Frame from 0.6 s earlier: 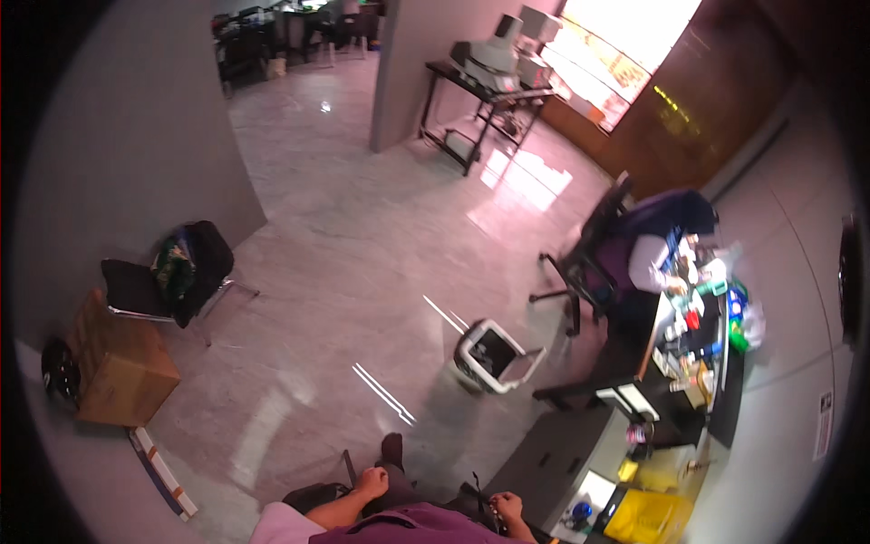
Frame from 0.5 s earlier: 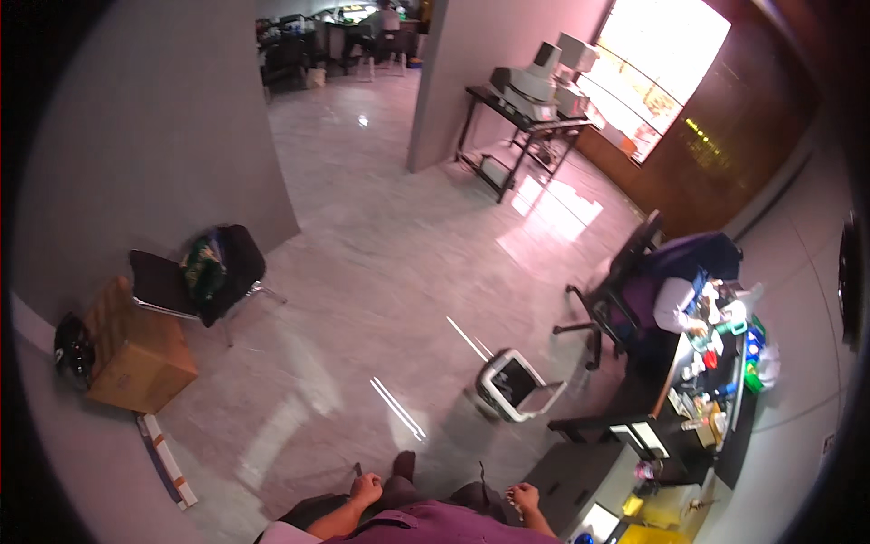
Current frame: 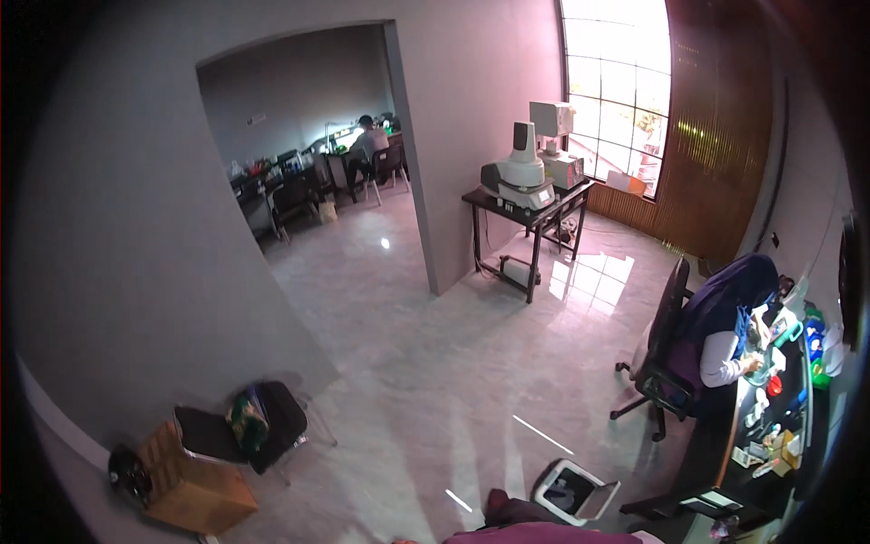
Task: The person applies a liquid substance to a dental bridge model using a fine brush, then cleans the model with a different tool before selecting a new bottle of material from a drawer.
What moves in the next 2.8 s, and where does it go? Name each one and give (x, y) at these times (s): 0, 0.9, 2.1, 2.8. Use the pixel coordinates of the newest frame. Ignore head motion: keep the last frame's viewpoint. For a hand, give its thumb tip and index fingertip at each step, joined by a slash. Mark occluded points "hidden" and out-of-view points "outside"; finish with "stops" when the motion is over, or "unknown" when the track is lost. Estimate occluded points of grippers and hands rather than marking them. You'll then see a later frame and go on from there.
left hand: (421, 538)/(427, 540) (411, 412)/(408, 416) (483, 297)/(482, 300) (489, 300)/(489, 304)
right hand: (590, 534)/(591, 537) (508, 366)/(509, 368) (561, 278)/(567, 283) (495, 338)/(499, 344)

